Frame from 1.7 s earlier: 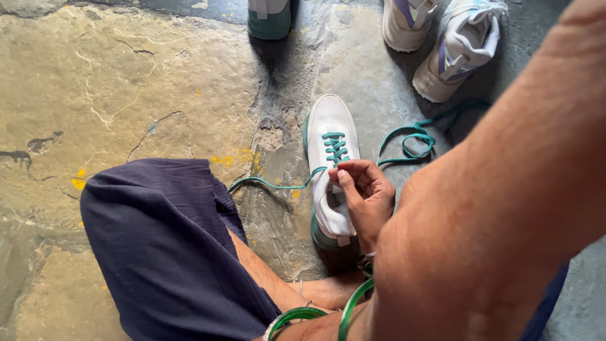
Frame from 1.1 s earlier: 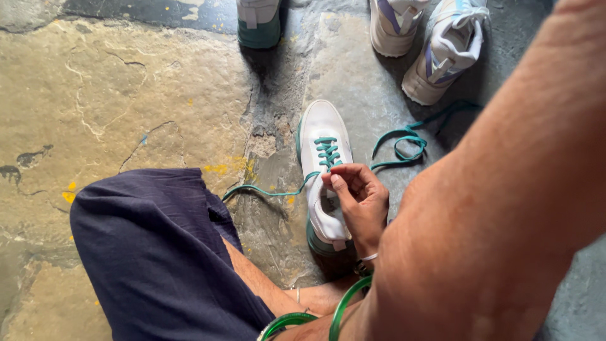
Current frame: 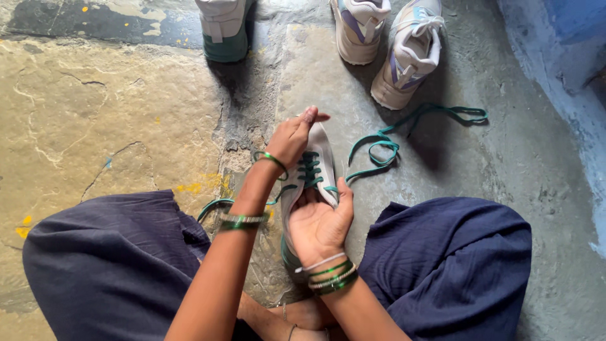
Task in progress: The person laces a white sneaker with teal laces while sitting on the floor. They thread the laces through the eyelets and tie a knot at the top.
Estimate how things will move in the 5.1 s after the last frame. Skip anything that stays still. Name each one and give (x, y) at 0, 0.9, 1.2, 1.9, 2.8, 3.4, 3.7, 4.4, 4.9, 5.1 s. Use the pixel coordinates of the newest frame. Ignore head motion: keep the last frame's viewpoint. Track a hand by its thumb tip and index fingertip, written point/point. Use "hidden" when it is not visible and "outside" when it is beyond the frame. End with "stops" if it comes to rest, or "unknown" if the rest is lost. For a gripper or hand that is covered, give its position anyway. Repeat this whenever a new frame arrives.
teal shoelace: (310, 180) (310, 180) (310, 180) (311, 179) (313, 176) (323, 172) (300, 165) (296, 159) (292, 154) (299, 154)
left hand: (314, 109)/(328, 117) (306, 123)/(315, 116) (291, 158)/(286, 148) (295, 179)/(286, 198) (317, 192)/(318, 195) (320, 177)/(324, 171) (273, 153)/(286, 160) (299, 176)/(298, 164) (308, 177)/(311, 167) (311, 174)/(315, 165)
right hand: (344, 178)/(317, 166) (352, 167)/(304, 153) (332, 199)/(320, 189) (337, 178)/(338, 174) (334, 179)/(336, 167) (312, 192)/(314, 185) (317, 187)/(312, 179) (327, 198)/(323, 188) (353, 178)/(352, 158) (367, 143)/(367, 132)

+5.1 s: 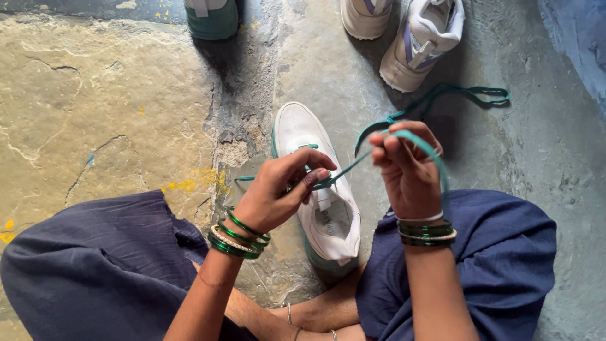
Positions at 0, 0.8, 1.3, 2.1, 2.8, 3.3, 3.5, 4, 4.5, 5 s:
teal shoelace: (328, 182) (327, 180) (328, 180) (328, 188) (330, 193) (330, 197) (328, 194) stops
left hand: (327, 179)/(331, 168) (323, 188)/(325, 166) (322, 188)/(315, 177) (320, 191)/(321, 184) (320, 197)/(318, 191) (319, 200)/(327, 191) (314, 201)/(324, 190) (299, 207)/(323, 194) (312, 190)/(322, 184) (303, 202)/(322, 187)
right hand: (392, 142)/(391, 127) (333, 187)/(325, 155) (331, 190)/(333, 168) (334, 203)/(340, 197) (389, 190)/(385, 193) (452, 184)/(449, 193) (454, 168)/(454, 181) (439, 152)/(439, 161) (353, 190)/(355, 173) (329, 200)/(326, 175)

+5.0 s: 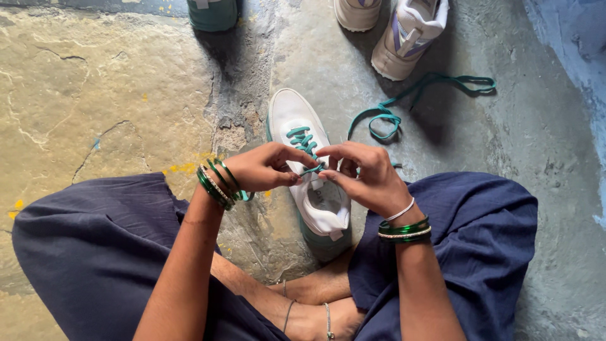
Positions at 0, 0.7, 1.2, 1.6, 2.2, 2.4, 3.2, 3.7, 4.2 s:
teal shoelace: (317, 168) (317, 164) (322, 162) (316, 161) (312, 163) (310, 160) (311, 149) stops
left hand: (298, 181)/(316, 169) (307, 172)/(310, 160) (309, 179)/(309, 161) (308, 173)/(304, 156) (301, 170)/(293, 173) (297, 165)/(304, 166) (299, 156)/(307, 146) (297, 156)/(305, 143) (296, 153)/(299, 143)
right hand: (322, 177)/(319, 153) (334, 171)/(338, 159) (330, 171)/(332, 154) (324, 174)/(332, 162) (336, 178)/(334, 180) (344, 181)/(340, 180) (328, 158)/(322, 144) (326, 158)/(320, 140) (326, 158)/(322, 139)

